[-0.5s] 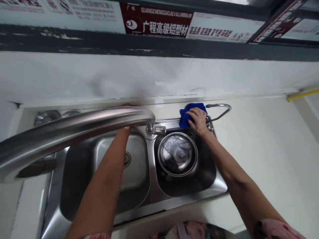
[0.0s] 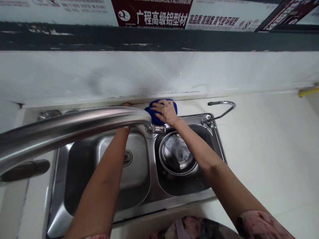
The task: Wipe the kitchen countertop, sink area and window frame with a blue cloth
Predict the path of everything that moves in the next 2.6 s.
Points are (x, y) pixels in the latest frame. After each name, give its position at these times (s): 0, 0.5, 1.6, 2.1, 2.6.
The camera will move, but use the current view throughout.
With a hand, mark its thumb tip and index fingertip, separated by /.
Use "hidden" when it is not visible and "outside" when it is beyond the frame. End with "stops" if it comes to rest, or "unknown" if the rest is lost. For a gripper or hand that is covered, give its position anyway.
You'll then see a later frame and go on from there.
blue cloth: (160, 111) (186, 111) (178, 110) (161, 111) (197, 113)
right hand: (154, 114)/(149, 109) (181, 107)/(180, 101) (171, 108)/(169, 102) (156, 113)/(152, 106) (195, 117)/(192, 108)

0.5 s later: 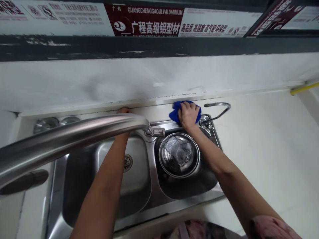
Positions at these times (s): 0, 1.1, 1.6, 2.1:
blue cloth: (183, 112) (176, 112) (159, 114) (194, 114)
right hand: (179, 109)/(178, 103) (169, 111)/(167, 105) (154, 116)/(150, 109) (193, 118)/(190, 109)

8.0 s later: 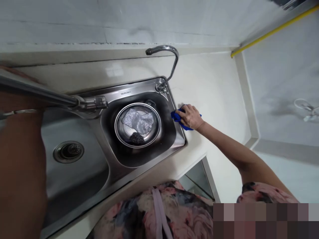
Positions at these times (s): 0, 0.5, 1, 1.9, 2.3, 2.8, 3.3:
blue cloth: (182, 118) (190, 149) (183, 124) (184, 149) (161, 167) (186, 153) (184, 156)
right hand: (179, 118)/(175, 111) (188, 147)/(184, 142) (177, 119)/(175, 113) (183, 145)/(182, 141) (152, 164)/(154, 159) (183, 148)/(183, 143) (179, 151)/(179, 148)

